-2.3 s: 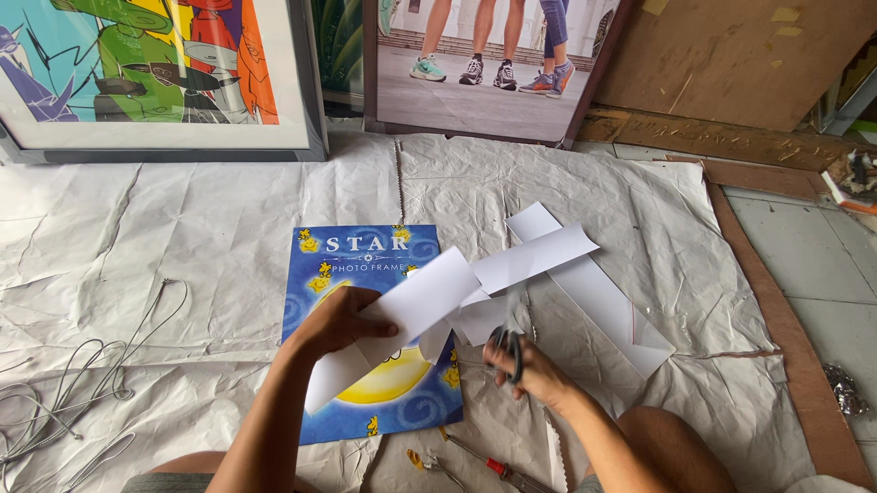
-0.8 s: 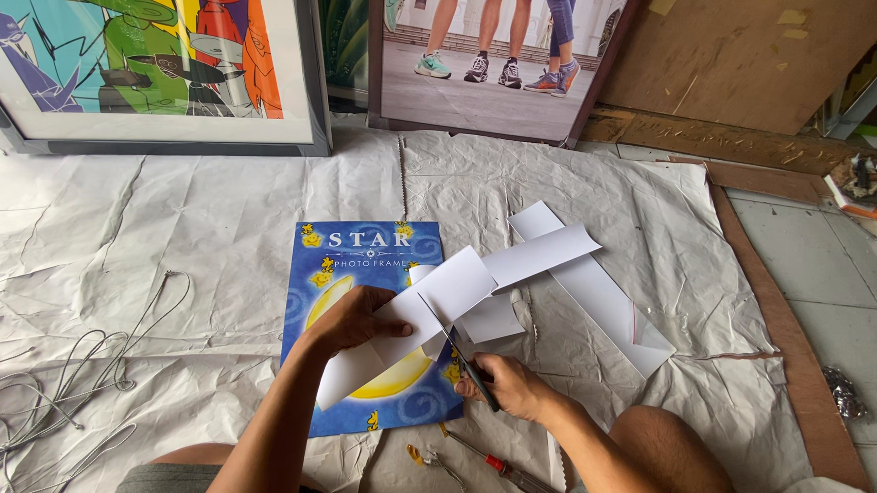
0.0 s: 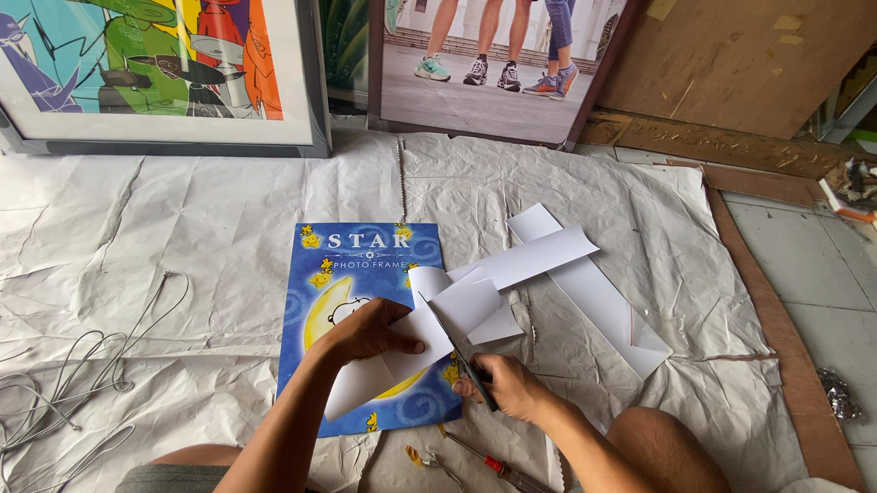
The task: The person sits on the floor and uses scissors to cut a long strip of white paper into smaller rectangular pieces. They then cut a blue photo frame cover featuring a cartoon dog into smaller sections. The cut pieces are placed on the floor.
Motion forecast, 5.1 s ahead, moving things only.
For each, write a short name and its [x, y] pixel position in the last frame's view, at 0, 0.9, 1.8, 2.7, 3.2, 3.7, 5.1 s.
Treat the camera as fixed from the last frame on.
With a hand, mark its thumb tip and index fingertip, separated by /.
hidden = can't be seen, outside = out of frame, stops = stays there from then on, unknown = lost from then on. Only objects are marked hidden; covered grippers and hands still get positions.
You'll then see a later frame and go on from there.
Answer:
black-handled scissors: [462, 356] [555, 332] [495, 329] [521, 305] [521, 328] [469, 352] [483, 333]
shorter white paper strip: [389, 356] [411, 355] [460, 317] [462, 326] [468, 292] [415, 258] [440, 291]
left hand: [421, 351]/[416, 346] [444, 325]/[426, 331] [445, 327]/[445, 328] [460, 329]/[458, 322] [422, 297]/[428, 298] [369, 271]/[375, 265] [415, 290]/[418, 293]
right hand: [452, 387]/[476, 390] [559, 306]/[551, 321] [476, 333]/[486, 326] [485, 331]/[487, 325] [489, 329]/[491, 324] [468, 370]/[467, 390] [466, 347]/[466, 356]

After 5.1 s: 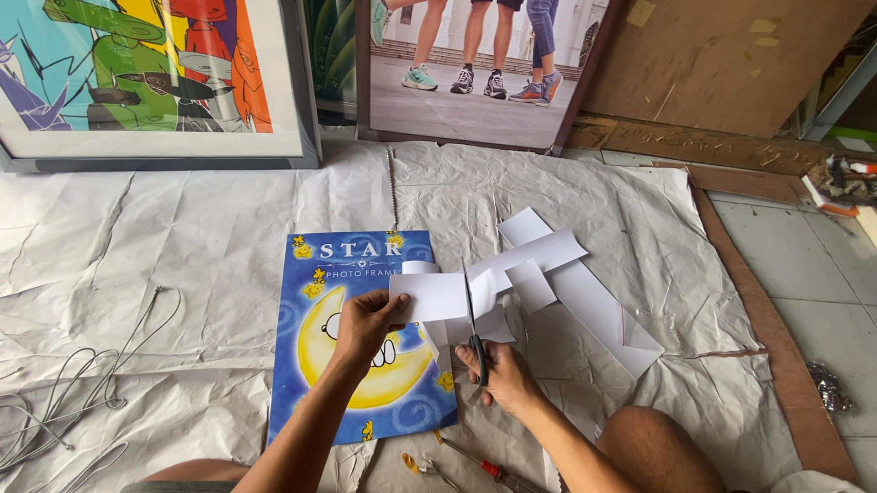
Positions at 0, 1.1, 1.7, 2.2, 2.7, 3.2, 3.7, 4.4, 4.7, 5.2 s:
black-handled scissors: [476, 337] [539, 278] [533, 273] [542, 369] [603, 285] [631, 277] [642, 299] [733, 330] [630, 283] [593, 321]
shorter white paper strip: [432, 297] [457, 341] stops
long narrow white paper strip: [523, 260] [523, 260] [366, 291] [515, 265] [515, 265] [515, 265] [532, 253] [558, 235] [388, 229] [290, 420]
long wide white paper strip: [582, 292] [582, 292] [418, 280] [583, 288] [583, 288] [583, 288] [589, 275] [598, 253] [494, 243] [456, 296]
small white paper rectangles: [532, 285] [509, 266] [507, 263] [494, 409] [484, 461] stops
left hand: [406, 297]/[410, 300] [426, 307]/[427, 297] [425, 308]/[429, 305] [445, 343]/[447, 335] [554, 387]/[548, 350] [558, 309]/[548, 292] [572, 306]/[600, 292] [589, 279]/[601, 280] [488, 264]/[489, 270] [421, 401]/[400, 365]
right hand: [459, 352]/[459, 361] [520, 282]/[535, 282] [514, 284]/[523, 286] [535, 402]/[539, 384] [590, 319]/[613, 313] [606, 292]/[619, 297] [619, 291]/[617, 306] [725, 304]/[710, 314] [595, 295]/[606, 284] [549, 315]/[571, 316]

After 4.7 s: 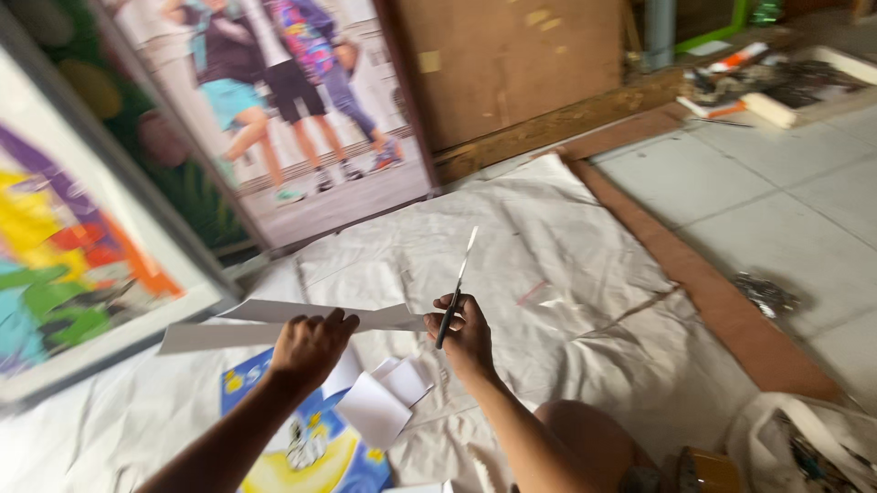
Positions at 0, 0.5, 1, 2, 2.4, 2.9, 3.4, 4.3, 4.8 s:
black-handled scissors: [456, 293] [468, 333] [381, 363] [318, 459] [320, 445] [324, 445] [333, 432] [361, 397] [312, 459]
long narrow white paper strip: [267, 334] outside outside stops
long wide white paper strip: [326, 314] [345, 364] [256, 390] [165, 491] [192, 472] [191, 471] [208, 466] [234, 438] [209, 460]
left hand: [343, 329]/[345, 334] [304, 476]/[273, 452] [277, 425]/[277, 432] [246, 426]/[279, 423] [271, 425]/[302, 425] [267, 425]/[300, 426] [294, 428]/[324, 430] [302, 427]/[321, 430] [279, 428]/[307, 426]
right hand: [424, 318]/[441, 302] [429, 345]/[450, 336] [350, 390]/[366, 369] [303, 491]/outside [303, 471]/[337, 478] [310, 467]/[343, 489] [317, 443]/[349, 470] [341, 424]/[352, 433] [294, 483]/outside

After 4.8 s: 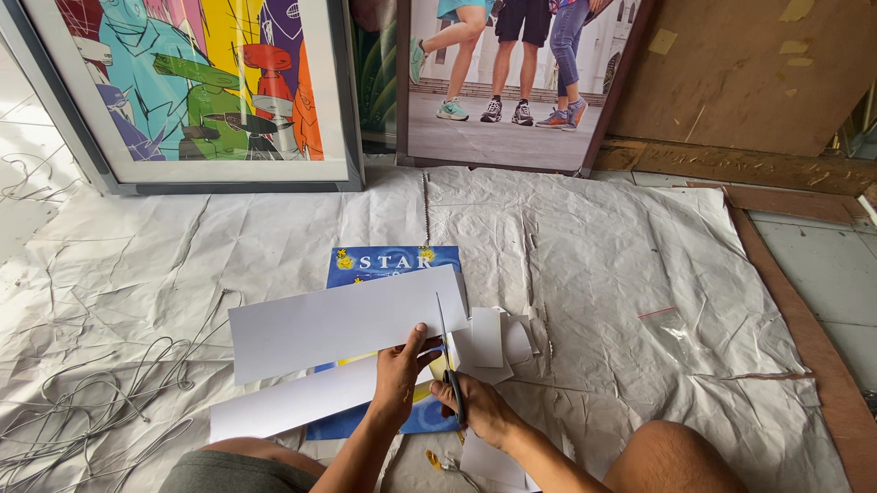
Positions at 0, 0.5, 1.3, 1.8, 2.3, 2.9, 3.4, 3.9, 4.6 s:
black-handled scissors: [449, 368] [449, 368] [462, 361] [500, 335] [502, 335] [472, 357] [448, 375] stops
long wide white paper strip: [348, 323] [353, 323] [367, 328] [376, 317] [372, 315] [355, 318] [345, 319] [369, 316] [369, 315]
left hand: [423, 326]/[438, 335] [428, 327]/[442, 342] [452, 340]/[454, 369] [459, 347]/[457, 368] [421, 325]/[438, 338] [409, 318]/[426, 326] [403, 316]/[423, 325] [427, 326]/[442, 353] [426, 325]/[443, 348]
right hand: [431, 382]/[449, 404] [432, 381]/[447, 404] [444, 364]/[457, 396] [469, 349]/[469, 353] [473, 345]/[477, 355] [454, 359]/[454, 384] [435, 391]/[442, 405] [429, 385]/[442, 408] [427, 385]/[443, 413]

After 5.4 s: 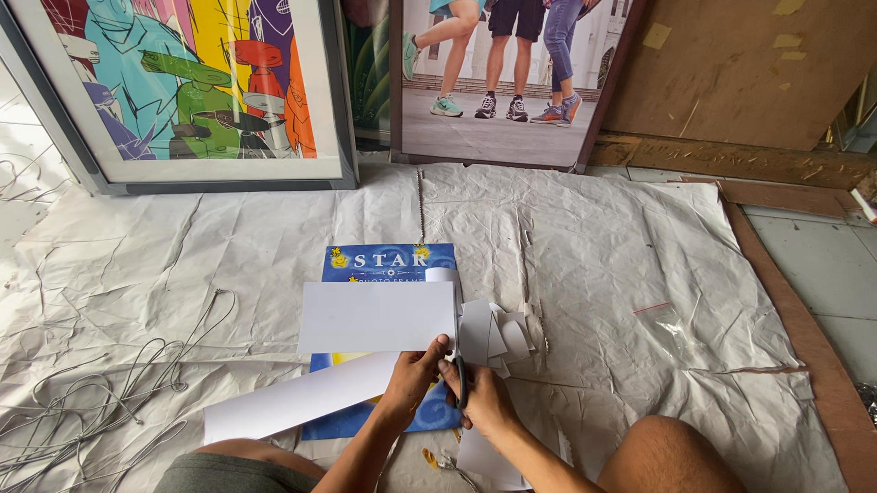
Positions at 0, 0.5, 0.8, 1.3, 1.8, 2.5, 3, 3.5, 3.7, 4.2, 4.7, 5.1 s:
black-handled scissors: [458, 357] [501, 331] [459, 368] [437, 373] [437, 373] [451, 361] [457, 357] [495, 333] [503, 328] [439, 369] [442, 368] [447, 370]
long wide white paper strip: [378, 318] [404, 314] [350, 309] [374, 314] [375, 311] [390, 316] [394, 318] [410, 315] [421, 311] [399, 304] [401, 304] [410, 311]
left hand: [447, 335]/[450, 370] [444, 336]/[458, 356] [393, 313]/[412, 324] [416, 321]/[428, 353] [418, 322]/[432, 352] [442, 333]/[438, 375] [449, 338]/[443, 378] [457, 347]/[443, 383] [427, 328]/[435, 352] [410, 320]/[431, 335] [414, 322]/[435, 342] [428, 331]/[442, 345]
right hand: [439, 362]/[450, 393] [477, 345]/[483, 355] [442, 374]/[440, 381] [419, 386]/[443, 409] [420, 385]/[436, 415] [428, 367]/[442, 399] [438, 361]/[443, 391] [468, 349]/[470, 362] [477, 344]/[480, 352] [422, 382]/[432, 406] [423, 378]/[442, 408] [429, 370]/[437, 401]

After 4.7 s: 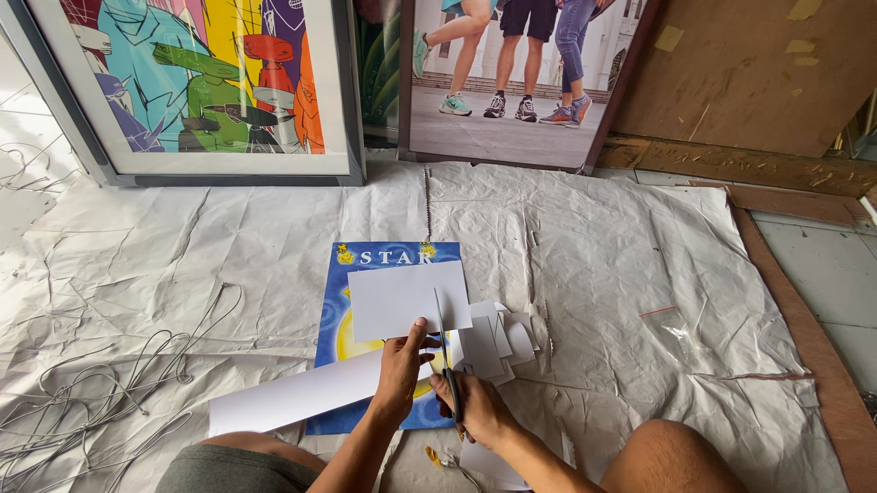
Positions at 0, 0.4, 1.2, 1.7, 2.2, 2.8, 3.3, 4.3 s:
black-handled scissors: [448, 366] [454, 369] [479, 350] [492, 350] [453, 361] [451, 362] [451, 367] [518, 325]
long wide white paper strip: [408, 301] [417, 308] [426, 310] [416, 287] [434, 298] [437, 299] [436, 299] [462, 343]
left hand: [421, 319]/[441, 340] [435, 329]/[448, 343] [450, 334]/[457, 363] [410, 314]/[428, 333] [429, 323]/[447, 343] [430, 322]/[444, 348] [432, 324]/[440, 352] [435, 355]/[435, 358]
right hand: [430, 375]/[447, 406] [436, 368]/[443, 399] [456, 347]/[456, 372] [473, 344]/[463, 357] [435, 370]/[442, 392] [432, 375]/[454, 396] [431, 375]/[448, 406] [488, 337]/[491, 348]

